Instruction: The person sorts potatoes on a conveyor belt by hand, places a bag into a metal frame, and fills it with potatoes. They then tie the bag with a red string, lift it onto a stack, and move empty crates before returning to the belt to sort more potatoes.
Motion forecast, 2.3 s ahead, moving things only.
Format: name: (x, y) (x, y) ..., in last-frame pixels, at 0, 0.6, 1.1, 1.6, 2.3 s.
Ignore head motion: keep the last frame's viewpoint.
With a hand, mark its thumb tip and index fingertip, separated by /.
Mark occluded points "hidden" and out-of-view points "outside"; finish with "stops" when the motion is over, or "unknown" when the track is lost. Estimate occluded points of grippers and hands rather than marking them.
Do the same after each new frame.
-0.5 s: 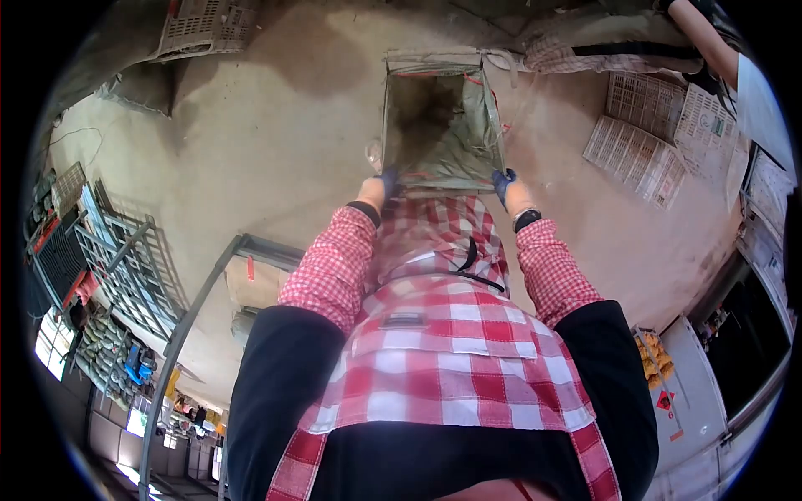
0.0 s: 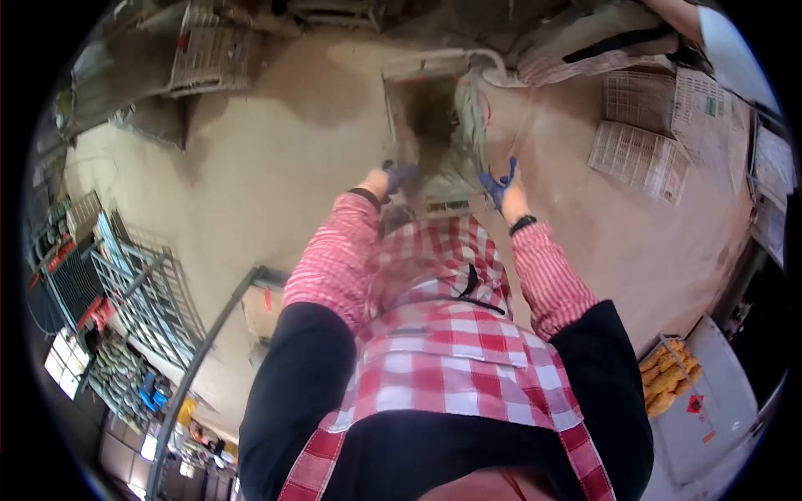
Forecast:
metal frame with green fabric funnel: (435, 128) (542, 151) (629, 201) (597, 179) (697, 18)
left hand: (411, 170)/(392, 168) (465, 62)/(459, 39) (641, 142)/(642, 137) (424, 117)/(427, 107) outside
right hand: (487, 178)/(510, 163) (538, 193)/(533, 191) (598, 254)/(596, 249) (597, 258)/(590, 255) unknown

